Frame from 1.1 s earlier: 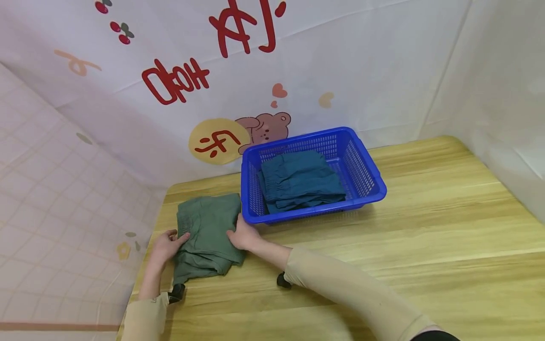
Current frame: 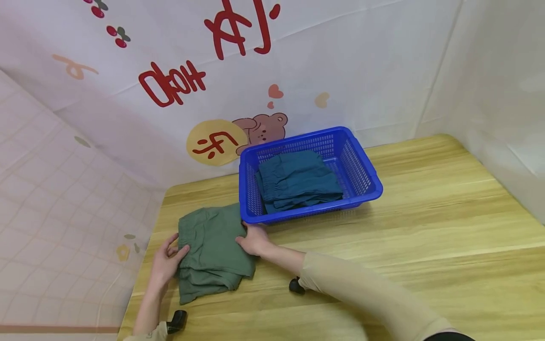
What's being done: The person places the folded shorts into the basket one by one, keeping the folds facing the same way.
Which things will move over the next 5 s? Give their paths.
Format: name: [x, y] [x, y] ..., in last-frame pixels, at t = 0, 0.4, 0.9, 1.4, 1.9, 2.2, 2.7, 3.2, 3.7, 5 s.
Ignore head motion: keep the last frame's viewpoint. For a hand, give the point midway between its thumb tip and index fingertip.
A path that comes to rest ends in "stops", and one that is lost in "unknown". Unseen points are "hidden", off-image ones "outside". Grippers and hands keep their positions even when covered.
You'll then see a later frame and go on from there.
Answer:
folded olive green shorts: [214, 249] [222, 258] [235, 271] [254, 274] [282, 270] [297, 268] [321, 263] [325, 261] [328, 264] [304, 224]
left hand: [182, 241] [189, 249] [203, 260] [220, 260] [244, 255] [259, 253] [284, 245] [290, 243] [292, 245] [254, 221]
right hand: [239, 230] [246, 237] [255, 253] [275, 255] [301, 250] [315, 248] [337, 244] [340, 244] [342, 242] [331, 203]

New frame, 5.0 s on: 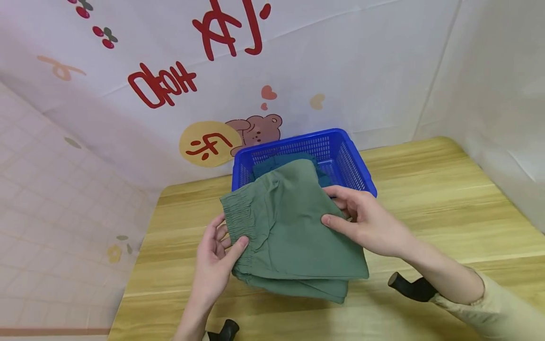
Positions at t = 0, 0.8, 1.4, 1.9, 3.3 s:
folded olive green shorts: [292, 230] [254, 177] [241, 167] [256, 168] [292, 177]
left hand: [241, 226] [204, 177] [194, 162] [217, 157] [257, 171]
right hand: [319, 209] [277, 152] [263, 138] [279, 141] [321, 162]

